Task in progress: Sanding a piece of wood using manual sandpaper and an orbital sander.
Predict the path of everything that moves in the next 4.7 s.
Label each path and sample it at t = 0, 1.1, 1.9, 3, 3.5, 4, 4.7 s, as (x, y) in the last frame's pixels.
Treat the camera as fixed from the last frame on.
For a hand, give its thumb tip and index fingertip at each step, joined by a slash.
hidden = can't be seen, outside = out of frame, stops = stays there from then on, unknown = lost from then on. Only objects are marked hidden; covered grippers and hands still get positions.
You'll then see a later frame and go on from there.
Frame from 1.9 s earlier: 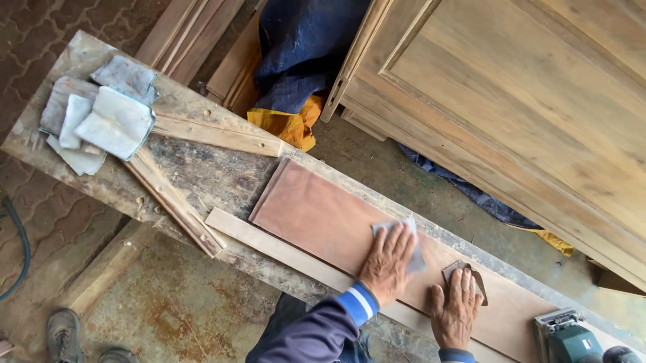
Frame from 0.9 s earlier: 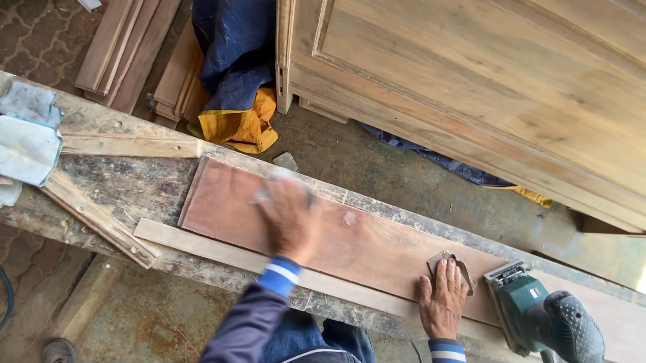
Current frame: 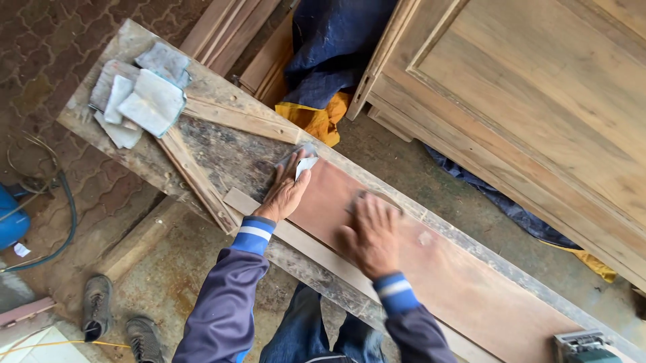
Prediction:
light grey sandpaper sheet: (302, 164) (292, 160) (250, 188) (384, 240) (388, 220) (295, 170) (285, 169)
folded brown sandpaper: (376, 207) (362, 214) (295, 187) (485, 298) (476, 287) (477, 285) (356, 235)
left hand: (306, 172)/(305, 152) (287, 162)/(302, 164) (240, 192)/(253, 187) (392, 253)/(390, 218) (404, 243)/(404, 214) (332, 179)/(312, 159) (307, 193)/(302, 163)
right hand: (348, 227)/(364, 198) (330, 233)/(342, 205) (269, 223)/(273, 189) (455, 300)/(478, 283) (447, 293)/(470, 277) (447, 295)/(466, 277) (330, 260)/(348, 231)

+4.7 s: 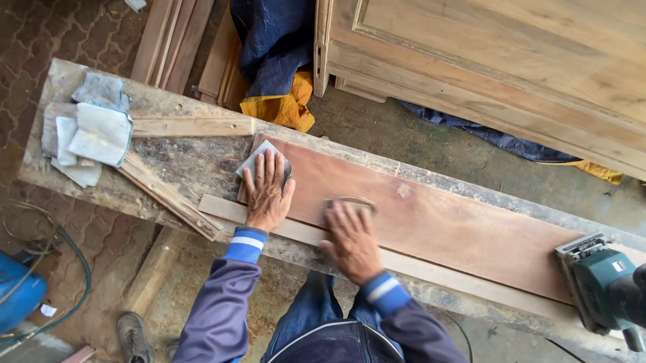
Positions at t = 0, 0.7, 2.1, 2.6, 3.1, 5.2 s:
light grey sandpaper sheet: (263, 164) (263, 163) (258, 164) (355, 208) (286, 173) (463, 258)
folded brown sandpaper: (349, 209) (372, 222) (391, 211) (477, 238) (484, 236) (494, 261)
left hand: (292, 182)/(278, 154) (295, 182)/(282, 153) (289, 185)/(276, 155) (372, 236)/(370, 202) (325, 189)/(310, 161) (442, 257)/(457, 234)
right hand: (331, 240)/(340, 208) (350, 252)/(354, 222) (358, 234)/(374, 207) (441, 246)/(460, 227) (447, 243)/(471, 227) unknown

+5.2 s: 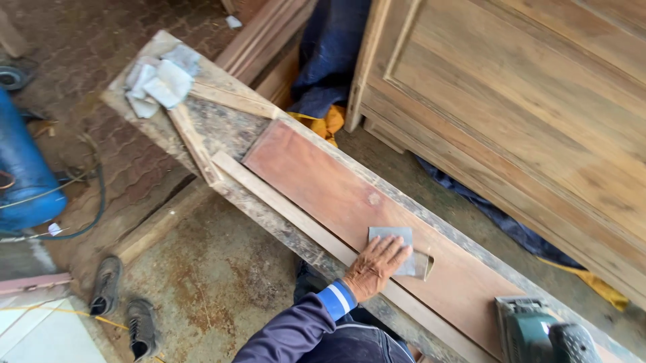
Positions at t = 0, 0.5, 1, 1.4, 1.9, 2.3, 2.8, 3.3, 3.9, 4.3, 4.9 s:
light grey sandpaper sheet: (392, 249) (258, 186) (207, 144) (208, 113) (200, 115) stops
folded brown sandpaper: (420, 265) (271, 183) (233, 141) (234, 117) (224, 113) stops
teal orbital sander: hidden hidden (445, 277) (379, 215) (313, 139) (310, 131) (364, 177) (408, 214) (349, 172) (307, 131) (294, 118)
left hand: (387, 262)/(404, 243) (273, 203)/(260, 181) (233, 163)/(217, 137) (225, 137)/(224, 111) (280, 105)/(282, 84) (307, 86)/(294, 101) (362, 125)/(352, 143) (413, 171)/(399, 180) (340, 125)/(330, 141) (294, 83)/(290, 103) (293, 72)/(285, 92)

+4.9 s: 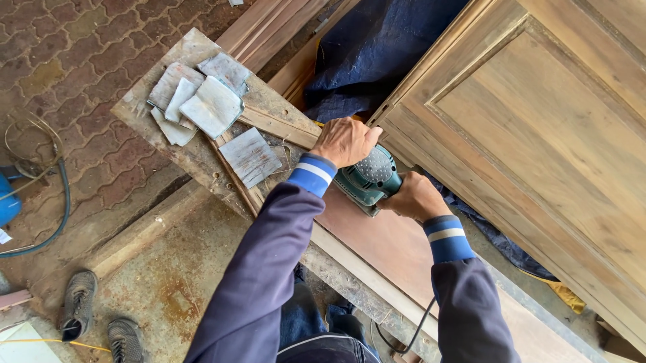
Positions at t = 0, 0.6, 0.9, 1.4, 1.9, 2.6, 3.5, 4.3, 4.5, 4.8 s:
teal orbital sander: (363, 172) (440, 235) (455, 265) (394, 235) (336, 197) (401, 269) (397, 287) (337, 239) (366, 264) (413, 299)
left hand: (377, 128)/(358, 144) (471, 196)/(450, 208) (489, 238)/(465, 246) (413, 202)/(395, 214) (345, 155)/(332, 169) (418, 240)/(402, 251) (417, 265)/(397, 275) (345, 205)/(329, 218) (373, 231)/(356, 244) (429, 276)/(412, 285)
right hand: (380, 206)/(388, 195) (454, 272)/(463, 265) (468, 304)/(484, 301) (411, 271)/(422, 263) (354, 230)/(362, 214) (418, 305)/(427, 295) (416, 323)/(423, 310) (351, 273)/(362, 254) (382, 294)/(391, 277) (429, 331)/(438, 320)

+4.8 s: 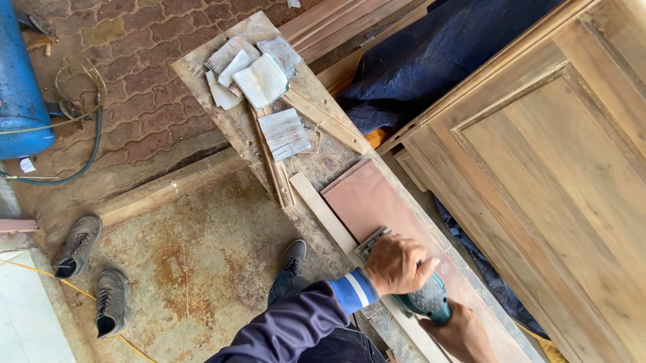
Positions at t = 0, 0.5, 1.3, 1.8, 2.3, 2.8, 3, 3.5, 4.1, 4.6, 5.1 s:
teal orbital sander: (412, 283) (412, 284) (349, 183) (363, 200) (415, 241) (424, 239) (410, 222) (365, 169) (347, 165) (375, 191) (415, 216)
left hand: (435, 257)/(415, 266) (438, 262)/(418, 268) (367, 147)/(349, 158) (380, 161)/(363, 173) (442, 209)/(425, 216) (451, 209)/(433, 215) (433, 188)/(415, 196) (382, 132)/(364, 143) (357, 125)/(347, 137) (393, 153)/(380, 162) (440, 179)/(423, 186)
right hand: (420, 321)/(431, 314) (419, 323)/(431, 315) (359, 217)/(370, 206) (374, 232)/(385, 222) (423, 278)/(435, 272) (432, 277)/(446, 274) (418, 258)/(432, 254) (376, 204)/(388, 197) (359, 200)/(370, 189) (383, 224)/(396, 217) (420, 251)/(432, 249)

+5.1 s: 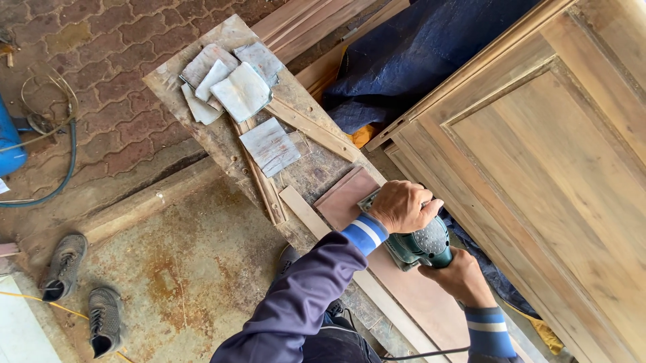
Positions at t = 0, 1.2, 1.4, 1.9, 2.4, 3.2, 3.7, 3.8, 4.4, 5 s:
teal orbital sander: (414, 234) (384, 190) (378, 201) (357, 233) (409, 287) (479, 318) (444, 259) (432, 242) (386, 175) (427, 226)
left hand: (438, 199)/(421, 205) (405, 154)/(386, 164) (395, 164)/(376, 173) (370, 200)/(354, 209) (444, 272)/(412, 273) (527, 319)/(495, 306) (481, 241)/(454, 240) (469, 222)/(443, 222) (413, 142)/(391, 149) (462, 198)/(439, 202)
right hand: (420, 268)/(432, 263) (395, 227)/(409, 219) (388, 236)/(401, 227) (371, 266)/(380, 249) (417, 322)/(423, 306) (482, 352)/(499, 352) (454, 293)/(467, 285) (443, 276)/(456, 267) (397, 208)/(409, 196) (439, 261)/(451, 251)

